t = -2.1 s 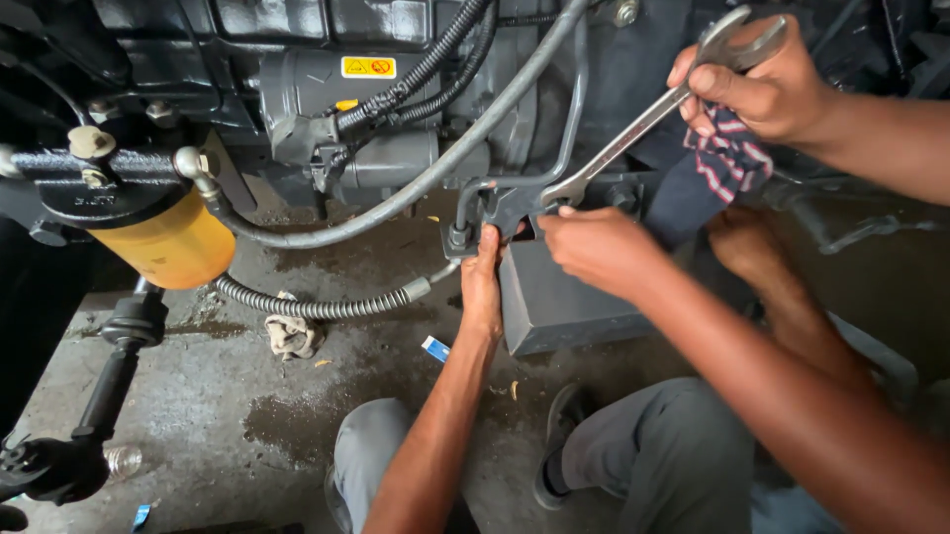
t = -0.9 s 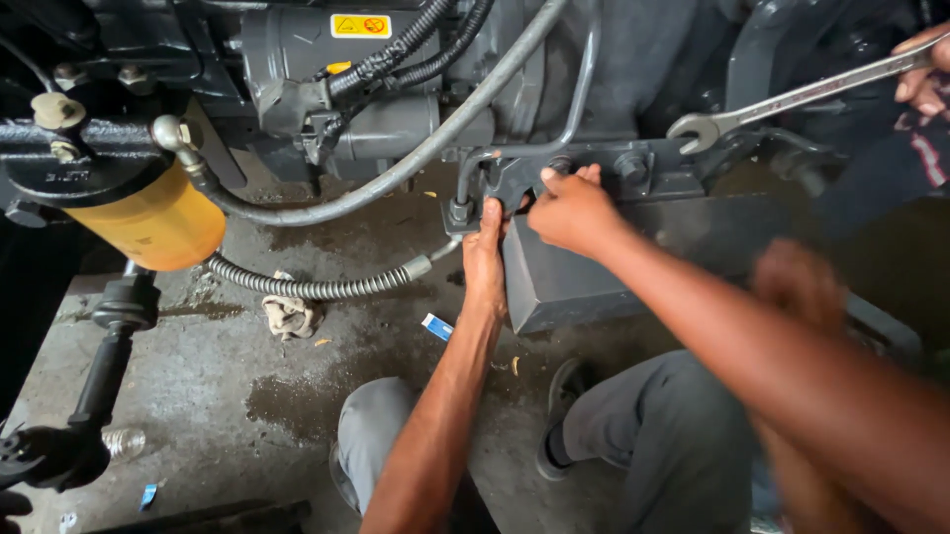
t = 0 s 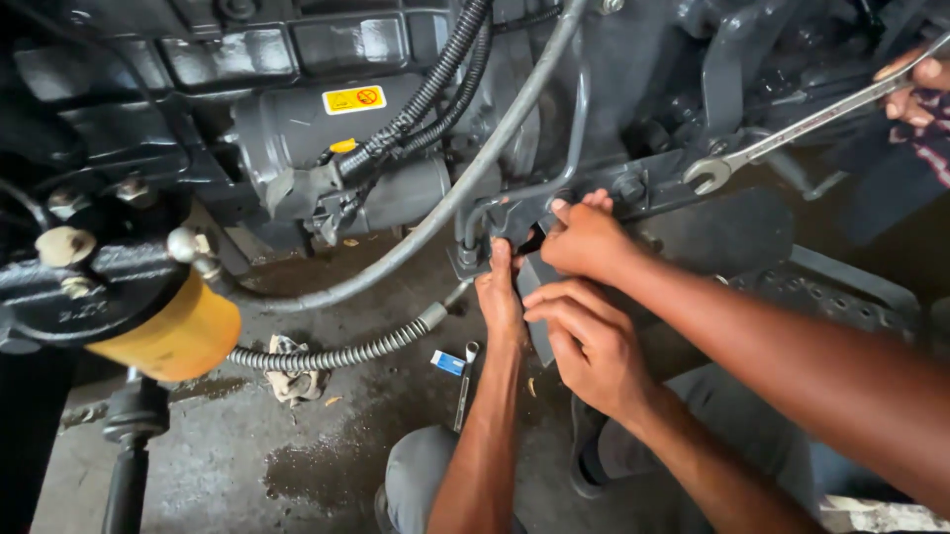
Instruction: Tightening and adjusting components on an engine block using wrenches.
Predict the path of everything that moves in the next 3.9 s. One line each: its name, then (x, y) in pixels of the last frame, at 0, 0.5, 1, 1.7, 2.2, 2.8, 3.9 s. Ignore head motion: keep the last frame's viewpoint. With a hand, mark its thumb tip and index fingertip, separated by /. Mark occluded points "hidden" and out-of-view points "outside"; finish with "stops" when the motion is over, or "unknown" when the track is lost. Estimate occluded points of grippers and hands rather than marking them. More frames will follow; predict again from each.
left hand: (500, 244)/(527, 244) (494, 246)/(520, 266) (493, 250)/(521, 248) (506, 245)/(533, 242) (500, 241)/(511, 225) (494, 243)/(510, 233) (496, 239)/(519, 237)
right hand: (592, 205)/(579, 192) (565, 228)/(578, 222) (582, 205)/(570, 199) (631, 163)/(565, 210) (632, 178)/(564, 214) (630, 182)/(566, 208) (608, 276)/(581, 280)

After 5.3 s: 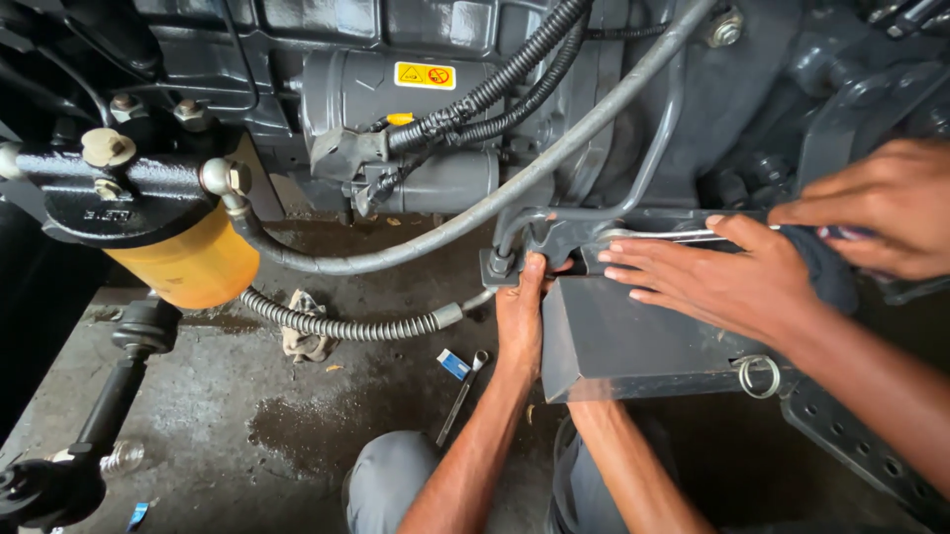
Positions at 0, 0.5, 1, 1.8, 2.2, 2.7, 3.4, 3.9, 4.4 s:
large open-end wrench: (705, 234) (705, 234) (705, 234) (705, 234) (705, 234) (705, 234) (705, 234) (705, 234) (709, 255)
right hand: (534, 305)/(529, 290) (536, 308)/(532, 293) (546, 303)/(535, 292) (635, 330)/(625, 322) (585, 317)/(576, 310) (559, 304)/(551, 298) (594, 312)/(577, 305) outside/(582, 526) (693, 258)/(709, 227)

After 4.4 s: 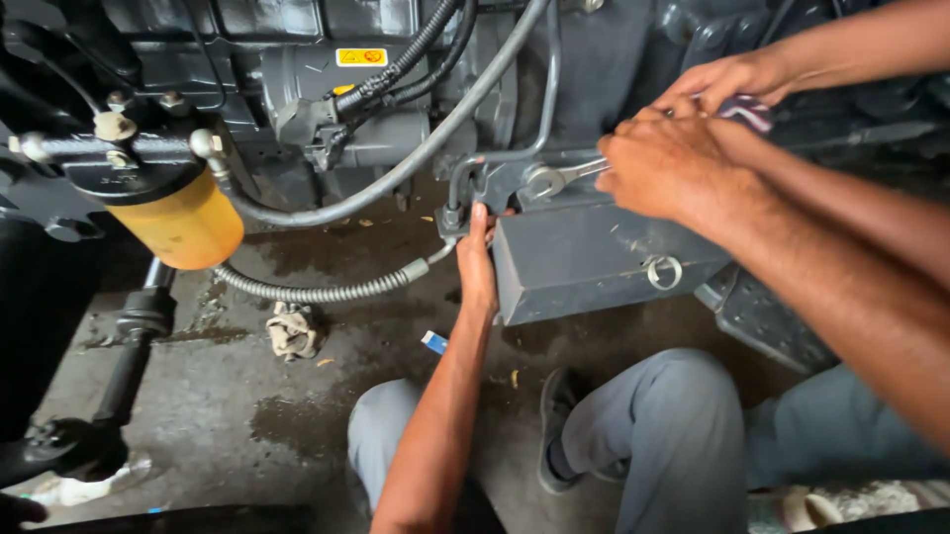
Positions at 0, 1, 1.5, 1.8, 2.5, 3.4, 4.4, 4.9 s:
large open-end wrench: (606, 163) (653, 143) (687, 178) (648, 177) (652, 98) (651, 155) (673, 182) (654, 219)
grey hex bolt: (537, 181) (541, 181) (544, 179) (544, 179) (555, 173) (558, 177) stops
left hand: (477, 207)/(512, 214) (469, 207)/(513, 216) (472, 205)/(512, 211) (476, 202)/(518, 212) (496, 203)/(516, 207) (501, 207)/(523, 221) stops
right hand: (605, 180)/(615, 155) (609, 194)/(615, 190) (682, 197)/(677, 187) (636, 194)/(639, 185) (636, 153)/(634, 151) (650, 178)/(624, 166) (660, 210)/(641, 197) (632, 229)/(619, 226)

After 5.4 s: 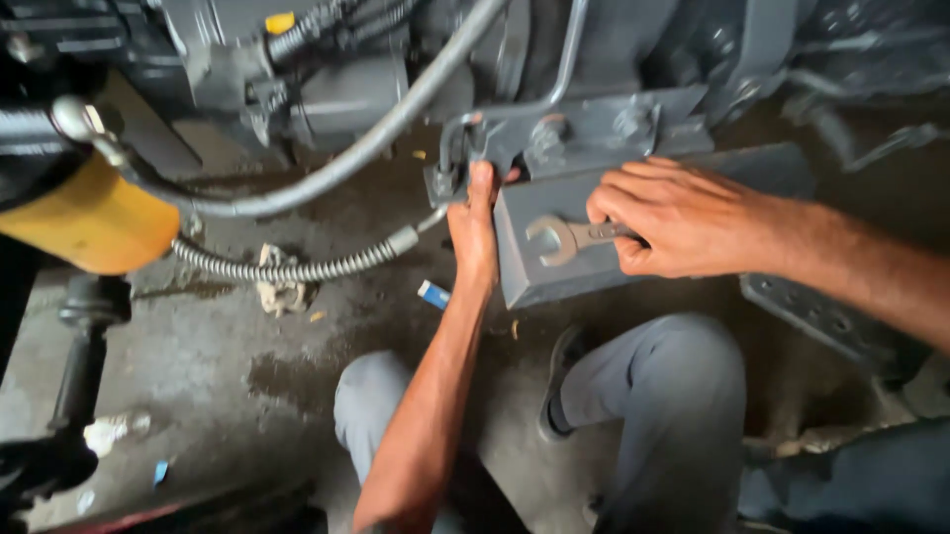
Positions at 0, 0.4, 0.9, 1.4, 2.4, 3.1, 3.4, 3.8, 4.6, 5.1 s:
large open-end wrench: (638, 233) (557, 327) (506, 356) (721, 368) (656, 197) (671, 186) (668, 195) (660, 216) (661, 171) (680, 176)
grey hex bolt: (632, 122) (632, 122) (632, 122) (632, 122) (640, 96) (639, 86) (635, 95) (631, 96) (635, 98) (631, 107)
left hand: (480, 168)/(499, 174) (480, 171)/(506, 177) (481, 171)/(500, 172) (481, 166)/(500, 174) (487, 144)/(505, 138) (482, 140)/(503, 131) (486, 143)/(507, 135) (488, 142)/(506, 136) (487, 147)/(507, 147) (481, 149)/(497, 138)
right hand: (624, 240)/(606, 216) (591, 301)/(580, 295) (506, 360)/(502, 367) (689, 242)/(672, 292) (623, 135)/(632, 145) (638, 114)/(627, 129) (630, 124)/(622, 141) (626, 139)/(631, 150) (643, 164)/(672, 136) (686, 174)/(664, 92)

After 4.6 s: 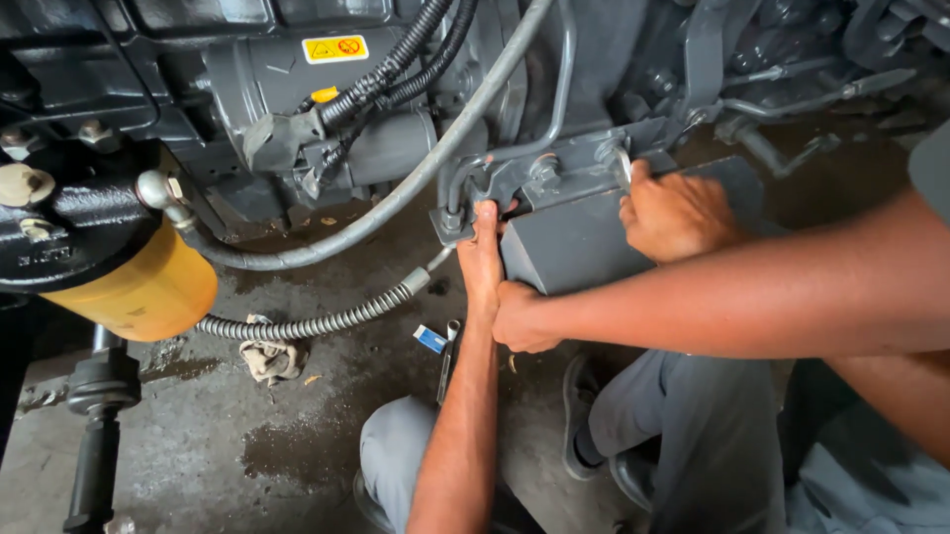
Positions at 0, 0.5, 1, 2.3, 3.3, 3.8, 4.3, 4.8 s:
large open-end wrench: (646, 208) (663, 211) hidden (517, 509) stops
grey hex bolt: (545, 171) (545, 171) (545, 171) (536, 178) (529, 174) (523, 166) (524, 170) (525, 177)
left hand: (487, 205)/(501, 204) (484, 207)/(492, 197) (478, 211)/(497, 211) (480, 207)/(487, 198) (472, 204)/(475, 189) (469, 203)/(478, 195) (472, 204)/(474, 192) (471, 207)/(466, 186)
right hand: (629, 204)/(645, 180) (663, 208)/(633, 147) (615, 200)/(583, 237) (519, 185)/(552, 177) (514, 175)/(547, 191) (510, 177)/(545, 181) (510, 188)/(548, 183) (510, 187)/(546, 189)

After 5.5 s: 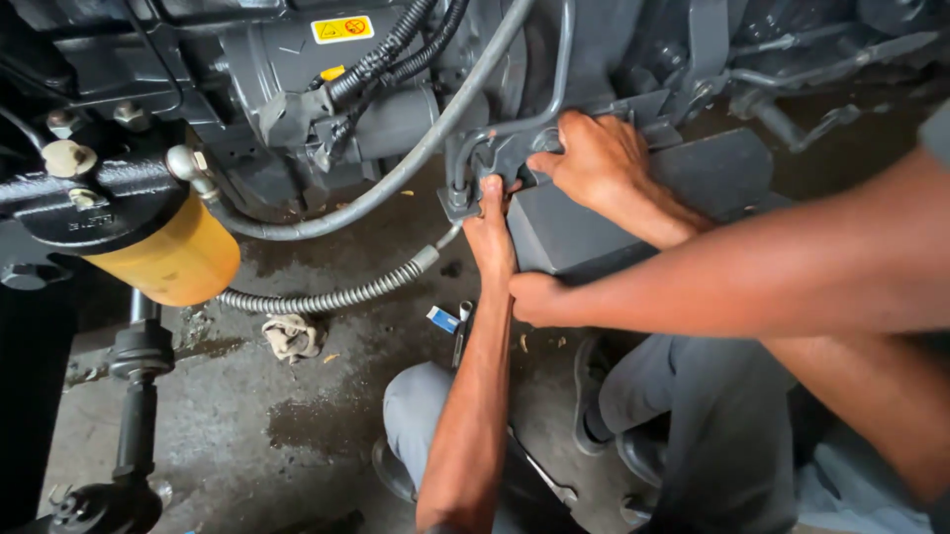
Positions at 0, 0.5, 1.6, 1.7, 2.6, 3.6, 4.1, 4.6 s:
long ring spanner: hidden hidden hidden hidden hidden hidden (648, 362) (807, 183)
small white rag: hidden hidden hidden hidden (458, 349) (386, 305) (489, 370) (668, 361)
left hand: (493, 179)/(498, 172) (489, 170)/(530, 171) (500, 166)/(531, 180) (503, 170)/(533, 175) (535, 249)/(527, 258) (477, 231)/(472, 228) (553, 300)/(536, 308) (742, 311)/(700, 314)
right hand: (533, 160)/(565, 148) (537, 128)/(564, 152) (544, 139)/(582, 137) (546, 144)/(585, 140) (571, 313)/(572, 293) (548, 319)/(555, 316) (700, 310)/(688, 313) (789, 205)/(765, 211)

